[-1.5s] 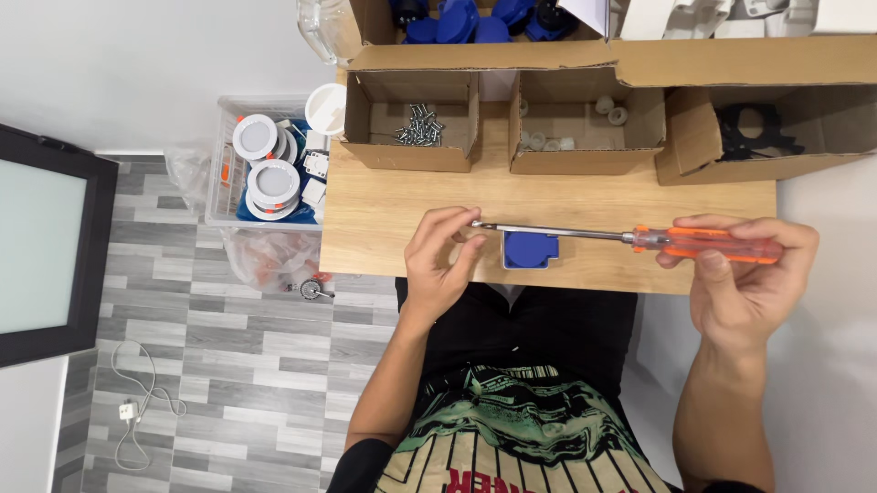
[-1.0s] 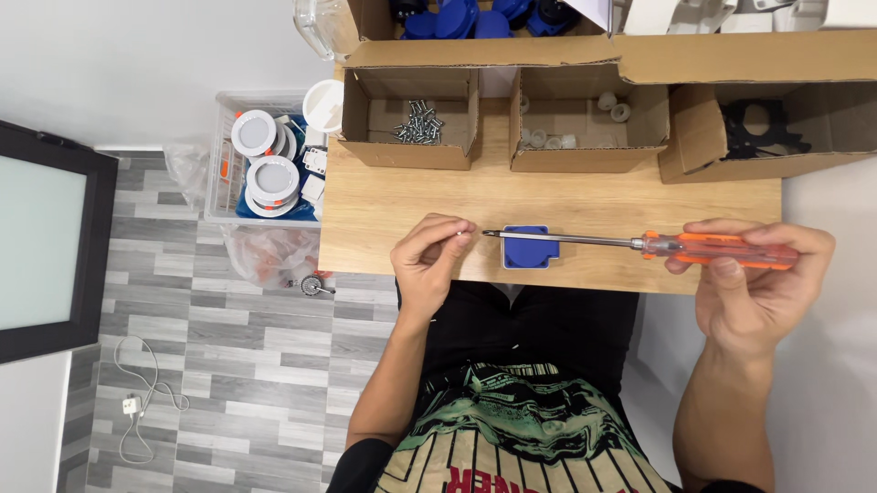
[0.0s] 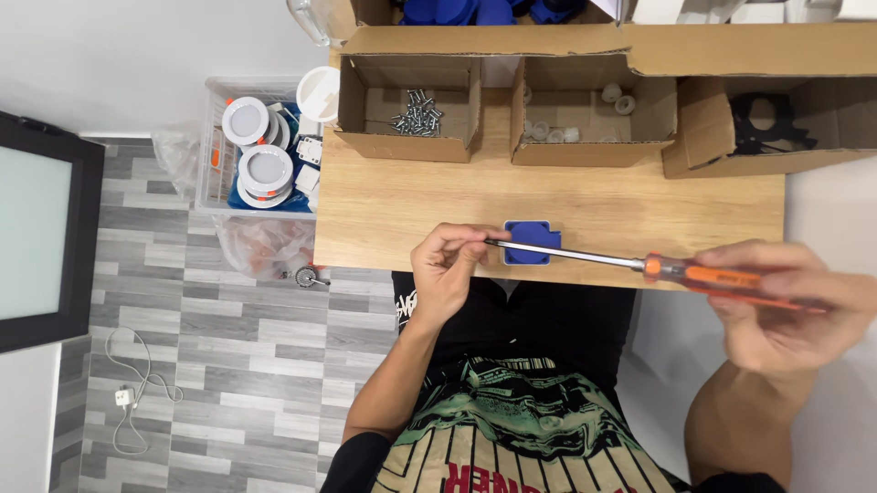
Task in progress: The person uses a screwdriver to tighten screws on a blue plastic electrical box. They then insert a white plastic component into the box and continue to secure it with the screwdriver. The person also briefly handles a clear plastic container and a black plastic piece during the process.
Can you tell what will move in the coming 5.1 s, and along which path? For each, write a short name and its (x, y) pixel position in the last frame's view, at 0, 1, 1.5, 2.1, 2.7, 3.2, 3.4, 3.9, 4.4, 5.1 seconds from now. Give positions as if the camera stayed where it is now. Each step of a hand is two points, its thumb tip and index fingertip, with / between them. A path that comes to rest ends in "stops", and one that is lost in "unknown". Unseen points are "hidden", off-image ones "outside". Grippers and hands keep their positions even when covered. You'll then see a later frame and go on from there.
orange-handled screwdriver: (658, 268) (622, 175) (634, 174) (637, 170) (632, 194) (623, 186) (629, 199) (617, 182) (605, 181) (606, 183)
small metal screw: (484, 241) (554, 225) (558, 228) (558, 227) (563, 227) (565, 228) (564, 230) hidden hidden hidden
left hand: (482, 242)/(485, 240) (557, 272)/(544, 214) stops
right hand: (720, 296)/(774, 282) (623, 190)/(656, 93) (571, 204)/(632, 114) (596, 181)/(639, 115) (656, 206)/(623, 141) (605, 196)/(589, 143) (664, 214)/(607, 161) (581, 193)/(579, 139) (548, 196)/(574, 146) (564, 204)/(590, 152)

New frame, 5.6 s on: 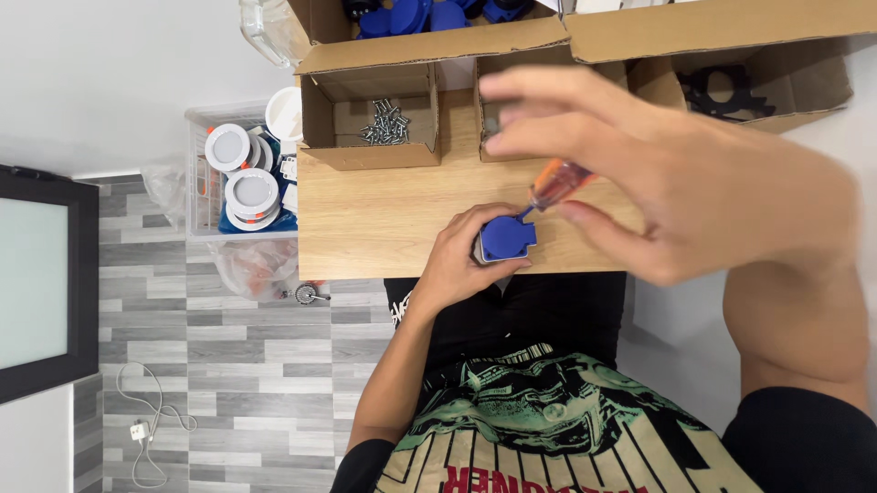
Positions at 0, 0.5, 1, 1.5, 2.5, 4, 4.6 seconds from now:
orange-handled screwdriver: (554, 186) (556, 179) (557, 200) (528, 206) (538, 188) (438, 95) (628, 226)
left hand: (531, 266)/(517, 214) (528, 264)/(508, 216) (529, 266)/(514, 213) (528, 266)/(512, 213) (533, 252)/(501, 204) (525, 254)/(488, 206) (446, 216)/(430, 181)
right hand: (567, 207)/(505, 153) (478, 232)/(536, 149) (574, 210)/(520, 166) (502, 241)/(499, 172) (546, 193)/(538, 151) (452, 111)/(461, 66) (682, 243)/(784, 229)

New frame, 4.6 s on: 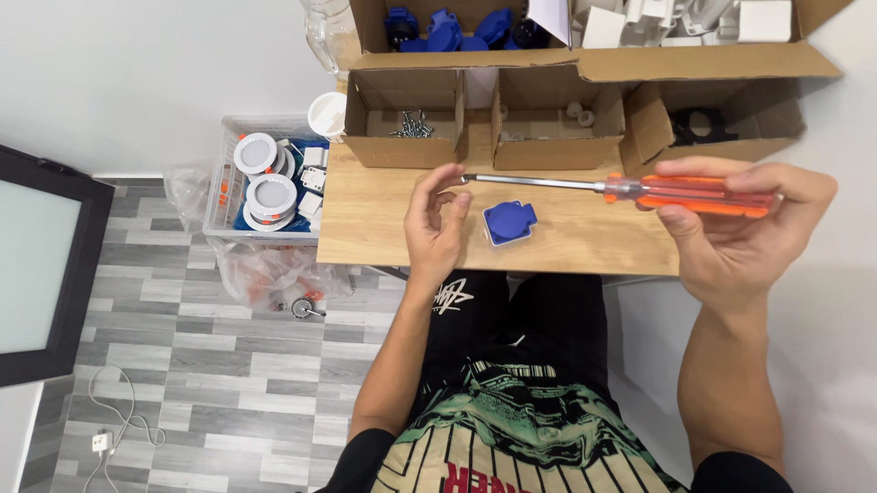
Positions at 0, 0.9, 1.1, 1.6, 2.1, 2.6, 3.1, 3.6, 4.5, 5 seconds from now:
orange-handled screwdriver: (623, 189) (640, 205) (660, 185) (637, 167) (601, 159) (589, 168) (586, 171) (578, 160) (587, 194) (572, 172)
small metal screw: (465, 179) (489, 220) (520, 196) (549, 198) (537, 194) (532, 200) (528, 194) (526, 185) (526, 193) (527, 192)
left hand: (466, 195)/(455, 166) (488, 228)/(484, 222) (519, 243)/(512, 206) (532, 256)/(531, 203) (534, 268)/(528, 203) (525, 258)/(525, 206) stops
right hand: (667, 202)/(745, 184) (687, 211)/(749, 187) (704, 197)/(764, 146) (646, 180)/(691, 104) (591, 178)/(622, 99) (551, 178)/(592, 123) (603, 186)/(597, 125) (605, 184)/(575, 111) (628, 200)/(587, 166) (578, 183)/(571, 129)

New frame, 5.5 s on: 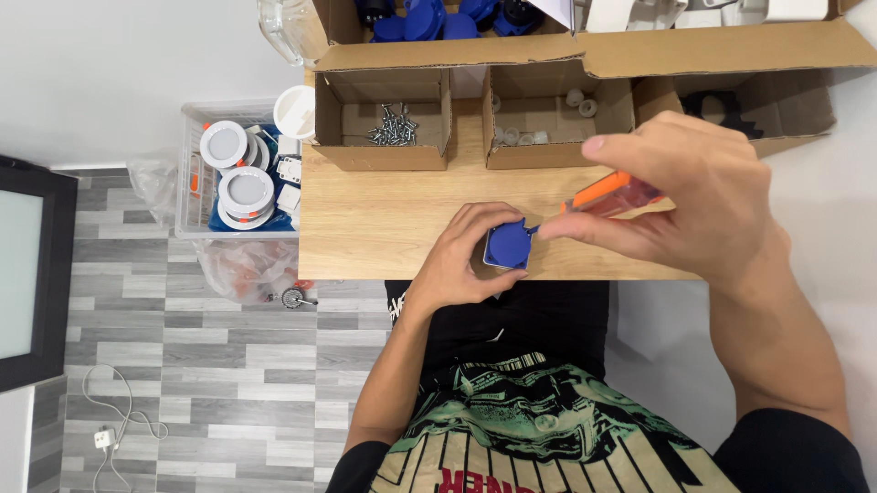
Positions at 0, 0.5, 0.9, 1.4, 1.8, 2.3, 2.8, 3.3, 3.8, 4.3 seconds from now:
orange-handled screwdriver: (592, 201) (585, 200) (580, 203) (587, 206) (568, 212) (572, 195) (647, 169) (468, 111) (472, 110) (600, 205)
blue-lidded electrical socket box: (507, 246) (506, 246) (506, 246) (507, 246) (507, 247) (509, 250) (512, 247) (497, 210) stops
left hand: (526, 275)/(520, 220) (525, 275)/(520, 218) (527, 275)/(521, 218) (526, 276)/(521, 219) (527, 278)/(521, 220) (531, 280)/(515, 223) (536, 272)/(508, 222) (514, 237)/(505, 195) (512, 233)/(500, 193) (437, 220)/(420, 199)
right hand: (542, 237)/(592, 156) (588, 214)/(588, 144) (535, 238)/(580, 144) (554, 219)/(582, 148) (587, 219)/(560, 165) (548, 211)/(575, 148) (693, 166)/(718, 118) (480, 127)/(505, 98) (476, 123)/(512, 106) (647, 225)/(718, 217)

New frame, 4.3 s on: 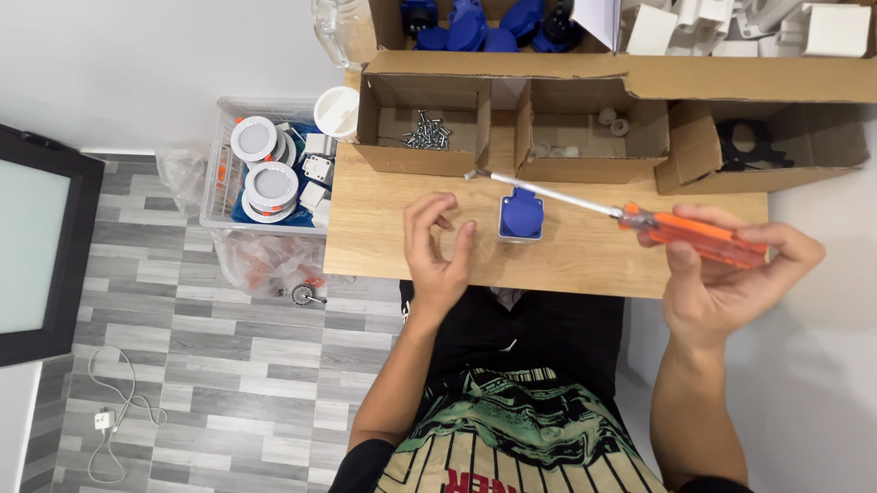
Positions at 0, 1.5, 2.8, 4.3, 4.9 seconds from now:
orange-handled screwdriver: (633, 218) (646, 284) (707, 234) (641, 182) (654, 200)
blue-lidded electrical socket box: (521, 218) (521, 218) (526, 221) (529, 239) (529, 238)
small metal screw: (473, 174) (488, 246) (576, 259) (571, 231) (578, 230)
left hand: (468, 223)/(454, 201) (481, 248)/(477, 245) (522, 255)/(547, 209) (550, 265)/(546, 213) (551, 265)/(545, 213)
right hand: (681, 240)/(751, 237) (694, 308)/(763, 302) (719, 238)/(828, 166) (610, 199)/(650, 129) (678, 216)/(655, 127)

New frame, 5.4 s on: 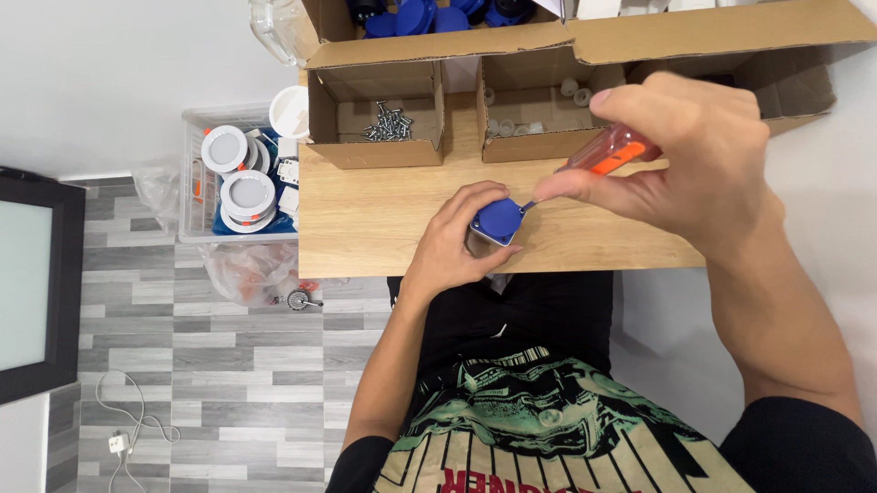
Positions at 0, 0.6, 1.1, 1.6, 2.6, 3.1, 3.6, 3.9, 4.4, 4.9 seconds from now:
orange-handled screwdriver: (591, 160) (585, 150) (579, 162) (580, 169) (568, 162) (580, 157) (576, 170) (580, 166) (569, 175) (578, 165)
right hand: (534, 199)/(596, 114) (556, 164)/(599, 79) (608, 166)/(575, 101) (521, 194)/(578, 123) (554, 171)/(552, 113) (544, 175)/(583, 90) (595, 188)/(567, 115) (546, 179)/(569, 103) (594, 179)/(554, 143) (531, 175)/(571, 112)

